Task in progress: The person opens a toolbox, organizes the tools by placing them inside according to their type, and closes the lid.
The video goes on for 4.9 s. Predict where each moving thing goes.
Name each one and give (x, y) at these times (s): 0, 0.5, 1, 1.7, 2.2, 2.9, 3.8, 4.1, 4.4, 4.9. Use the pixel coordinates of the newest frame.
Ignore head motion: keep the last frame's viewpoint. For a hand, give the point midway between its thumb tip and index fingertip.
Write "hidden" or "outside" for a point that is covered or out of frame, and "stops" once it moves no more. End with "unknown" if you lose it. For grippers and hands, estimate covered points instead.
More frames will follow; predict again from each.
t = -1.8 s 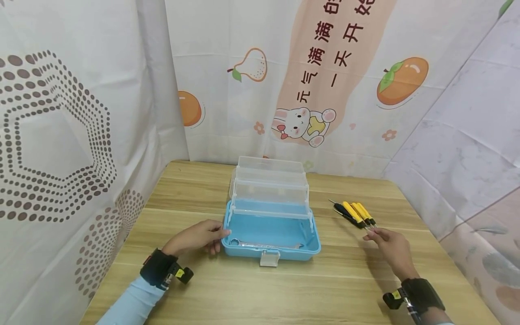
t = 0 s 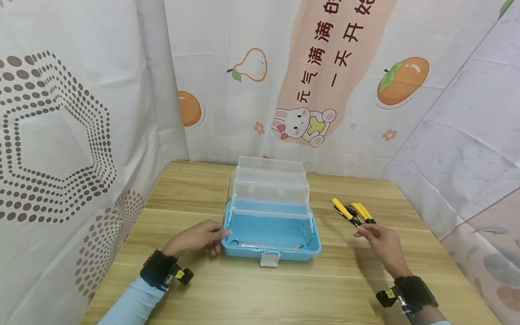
yellow-handled screwdriver: (347, 214) (344, 213) (341, 212) (337, 213) (336, 213) (331, 213) (325, 211) (321, 208) (318, 208) (314, 208)
right hand: (366, 230) (362, 229) (358, 228) (354, 226) (353, 225) (348, 224) (342, 222) (338, 220) (334, 219) (333, 217)

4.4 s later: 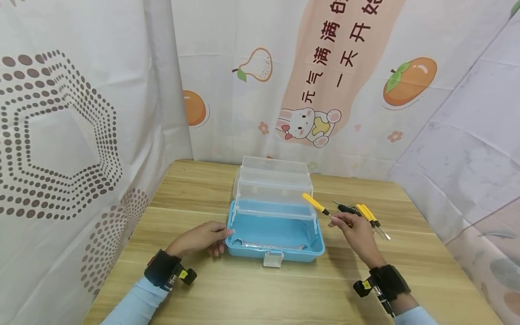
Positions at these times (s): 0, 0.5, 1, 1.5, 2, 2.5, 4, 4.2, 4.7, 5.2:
yellow-handled screwdriver: (322, 209) (318, 209) (310, 208) (306, 208) (299, 206) (295, 205) (288, 211) stops
yellow-handled screwdriver: (369, 219) (369, 219) (369, 219) (369, 219) (369, 219) (369, 219) (369, 219) (369, 220) (373, 220) (380, 219)
right hand: (338, 220) (337, 218) (329, 216) (324, 216) (318, 214) (314, 212) (388, 234) (387, 237) (394, 237) (398, 236)

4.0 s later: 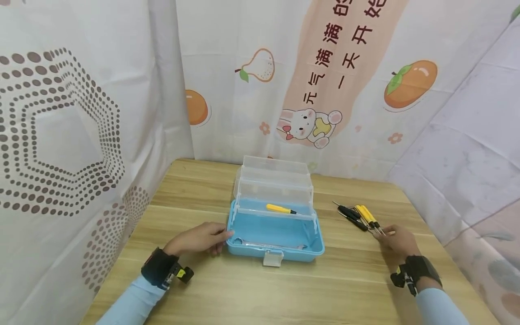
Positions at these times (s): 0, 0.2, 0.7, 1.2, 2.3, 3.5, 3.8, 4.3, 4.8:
yellow-handled screwdriver: (369, 221) (369, 221) (373, 220) (379, 220) (370, 212) (364, 211) (363, 210) (361, 210) (357, 209)
right hand: (387, 235) (387, 238) (393, 238) (398, 238) (387, 230) (382, 228) (380, 227) (379, 227) (375, 225)

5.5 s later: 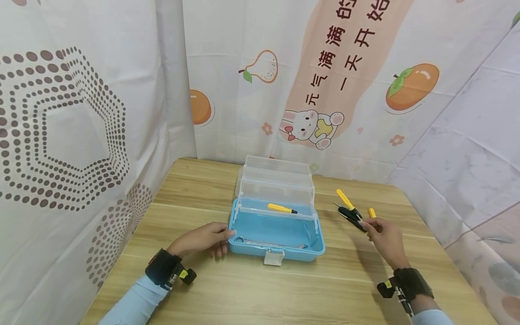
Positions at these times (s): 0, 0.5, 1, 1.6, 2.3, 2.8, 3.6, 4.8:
yellow-handled screwdriver: (352, 208) (351, 208) (347, 207) (345, 207) (340, 205) (335, 203) (325, 202) (311, 202)
right hand: (370, 225) (369, 225) (366, 224) (362, 224) (357, 222) (353, 220) (344, 217) (330, 214)

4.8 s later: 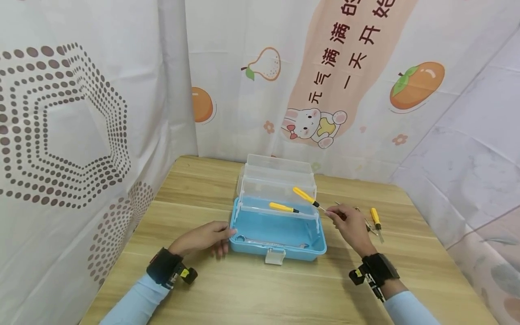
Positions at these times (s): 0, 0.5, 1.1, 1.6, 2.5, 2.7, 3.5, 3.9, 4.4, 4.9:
yellow-handled screwdriver: (313, 201) (304, 202) (295, 206) stops
right hand: (333, 214) (326, 212) (318, 212) (324, 212) (391, 242) (392, 244) (401, 242) (397, 237) (393, 236) (392, 235)

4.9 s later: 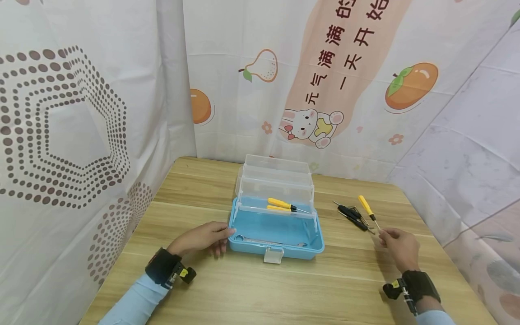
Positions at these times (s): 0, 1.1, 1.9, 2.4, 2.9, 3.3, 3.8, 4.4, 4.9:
yellow-handled screwdriver: (371, 213) (363, 207) (358, 206) (355, 204) (353, 204) (351, 203) (348, 202) (344, 200) (339, 200)
right hand: (389, 233) (379, 227) (377, 225) (373, 223) (370, 221) (369, 220) (366, 219) (361, 218) (356, 219)

